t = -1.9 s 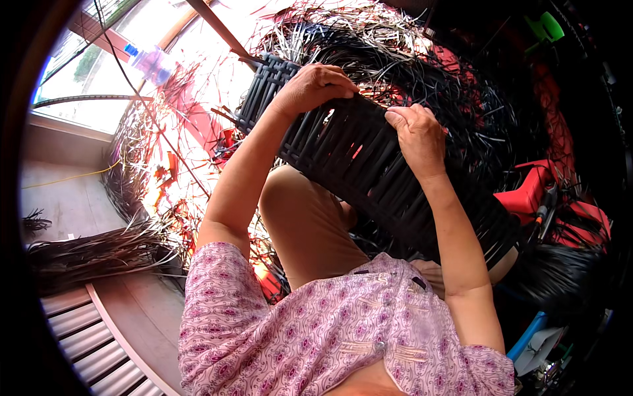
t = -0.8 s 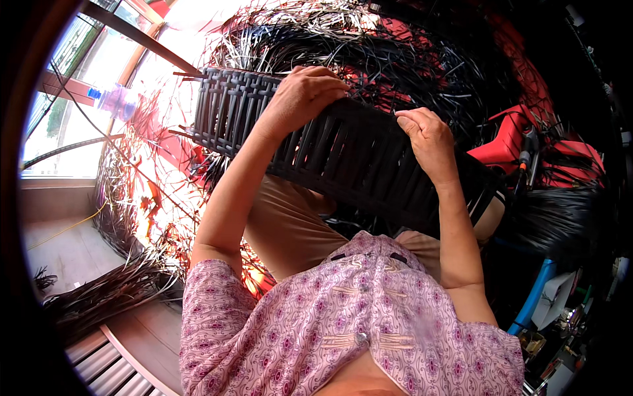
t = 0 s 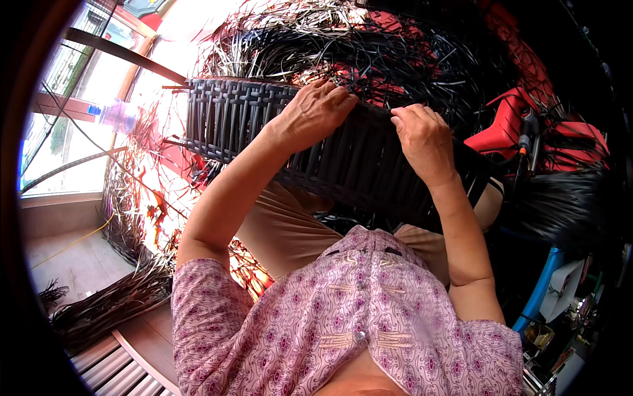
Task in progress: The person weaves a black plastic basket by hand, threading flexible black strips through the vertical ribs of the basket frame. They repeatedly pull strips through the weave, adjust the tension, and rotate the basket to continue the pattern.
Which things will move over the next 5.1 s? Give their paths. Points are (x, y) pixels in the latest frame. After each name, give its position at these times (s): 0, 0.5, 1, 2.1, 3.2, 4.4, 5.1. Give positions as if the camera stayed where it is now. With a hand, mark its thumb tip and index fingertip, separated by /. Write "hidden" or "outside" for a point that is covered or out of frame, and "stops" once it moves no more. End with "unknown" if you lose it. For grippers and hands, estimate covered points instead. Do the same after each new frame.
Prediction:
black woven basket panel: (331, 150) (336, 155) (338, 155) (359, 158) (366, 158) (345, 159) (322, 156)
left hand: (342, 110)/(353, 98) (353, 112)/(357, 105) (348, 107)/(360, 98) (409, 124)/(411, 119) (467, 158)/(458, 138) (398, 135)/(379, 110) (350, 118)/(339, 94)
right hand: (396, 119)/(398, 115) (394, 117)/(396, 113) (399, 111)/(402, 106) (481, 130)/(473, 128) (479, 166)/(480, 149) (426, 145)/(431, 124) (362, 123)/(370, 101)

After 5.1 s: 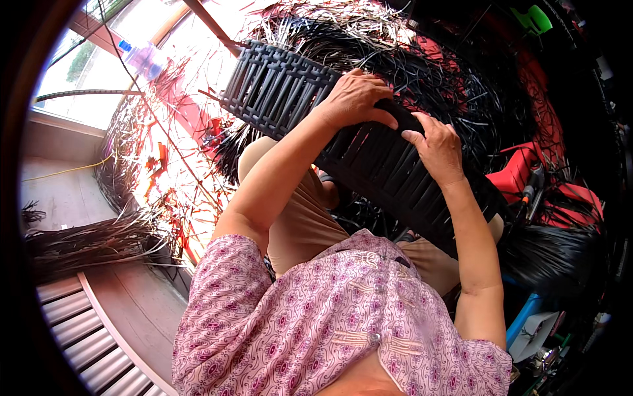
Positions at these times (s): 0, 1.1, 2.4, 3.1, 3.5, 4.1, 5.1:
black woven basket panel: (358, 150) (343, 137) (321, 123) (315, 116) (312, 117) (311, 120) (315, 116)
left hand: (394, 124)/(390, 100) (338, 59)/(346, 52) (276, 36)/(272, 37) (215, 28)/(220, 45) (246, 49)/(252, 50) (247, 46)/(252, 46) (256, 50)/(253, 51)
right hand: (404, 132)/(415, 115) (345, 90)/(358, 75) (277, 68)/(292, 51) (280, 63)/(294, 52) (271, 69)/(289, 54) (274, 63)/(293, 59) (268, 42)/(285, 39)

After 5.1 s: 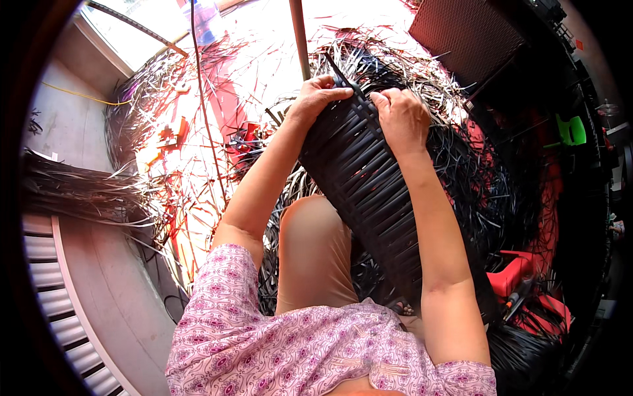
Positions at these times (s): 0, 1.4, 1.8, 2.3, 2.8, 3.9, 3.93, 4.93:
black woven basket panel: (381, 193) (381, 181) (380, 182) (380, 183) (383, 182) (398, 191) (402, 193) (442, 255)
left hand: (351, 92)/(346, 89) (354, 94)/(344, 91) (355, 95)/(341, 91) (356, 93)/(345, 89) (288, 63)/(294, 71) (301, 140)/(292, 135) (302, 140)/(292, 135) (447, 314)/(467, 287)
right hand: (372, 94)/(387, 98) (353, 81)/(355, 83) (355, 82)/(358, 83) (359, 89)/(360, 87) (369, 71)/(369, 70) (330, 165)/(328, 133) (338, 179)/(337, 147) (467, 357)/(469, 355)

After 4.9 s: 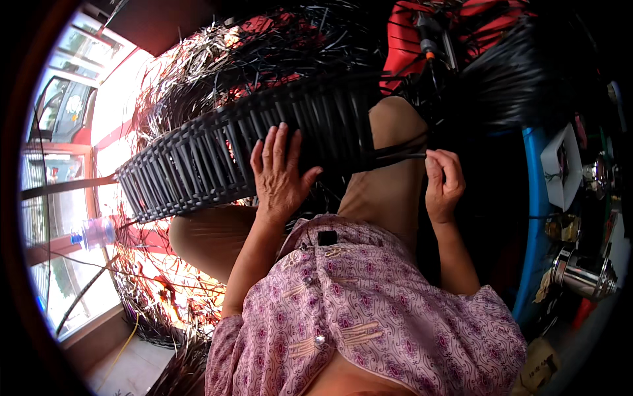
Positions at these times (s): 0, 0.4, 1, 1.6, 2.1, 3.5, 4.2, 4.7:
black woven basket panel: (252, 147) (289, 126) (282, 121) (240, 121) (283, 94) (291, 100) (286, 106) (295, 107)
left hand: (321, 167)/(294, 130) (309, 166)/(285, 131) (294, 162)/(269, 132) (288, 151)/(263, 117) (306, 141)/(280, 106) (283, 146)/(268, 113) (286, 148)/(272, 115) (303, 147)/(281, 114)
right hand: (429, 158)/(429, 153) (458, 181)/(456, 180) (439, 147)/(435, 147) (383, 170)/(383, 167) (369, 145)/(370, 141) (477, 203)/(477, 203) stops

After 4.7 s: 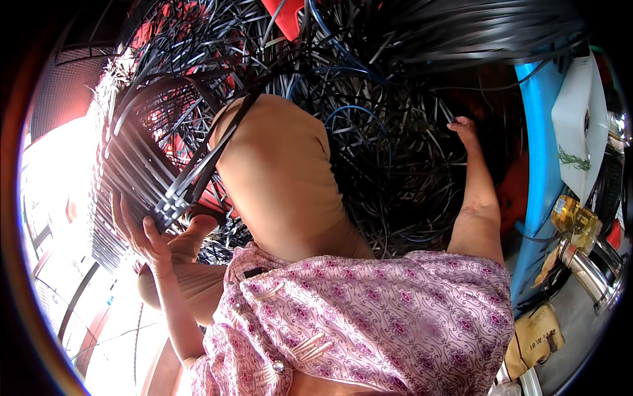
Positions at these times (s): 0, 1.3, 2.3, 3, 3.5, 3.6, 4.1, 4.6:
black woven basket panel: (127, 178) (166, 174) (174, 175) stops
black plastic strip: (445, 111) (136, 192) (184, 253) (194, 258) (179, 250) (183, 249) (200, 249) (216, 256)
left hand: (143, 217)/(122, 192) (167, 236)/(150, 213) (192, 268)/(217, 273) (225, 260)/(236, 239) (158, 251)/(143, 228) (161, 250)/(152, 228) (178, 253)/(185, 243) (205, 259)/(206, 252)
right hand: (448, 124)/(450, 123) (189, 215)/(179, 211) (173, 285)/(176, 236) (138, 255)/(146, 249) (188, 249)/(200, 250) (191, 249)/(202, 248) (215, 248)/(214, 237) (223, 259)/(221, 253)

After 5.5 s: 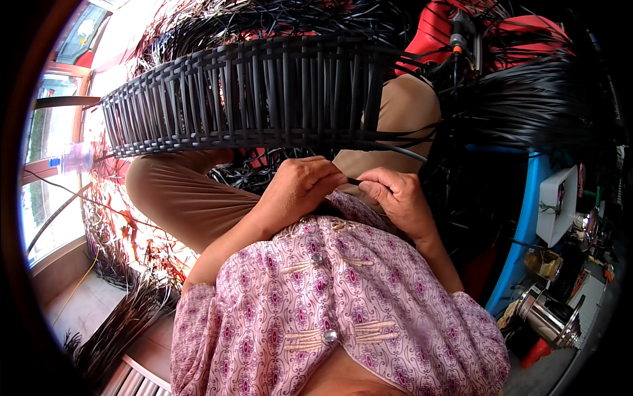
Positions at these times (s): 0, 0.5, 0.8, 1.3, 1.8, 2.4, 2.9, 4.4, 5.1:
black plastic strip: (353, 181) (403, 112) (392, 107) (385, 113) (384, 115) (385, 114) (375, 113) (357, 94) (339, 99)
left hand: (341, 181)/(339, 177) (334, 124)/(337, 123) (353, 116)/(356, 109) (358, 115)/(362, 102) (369, 120)/(355, 116) (364, 119)/(354, 115) (359, 117)/(358, 107) (339, 97)/(328, 87) (330, 97)/(323, 93)
right hand: (362, 183)/(362, 180) (416, 121)/(416, 120) (403, 110)/(402, 112) (394, 114)/(391, 118) (396, 116)/(393, 121) (395, 115)/(393, 119) (387, 113)/(383, 117) (365, 89)/(361, 92) (344, 96)/(349, 96)

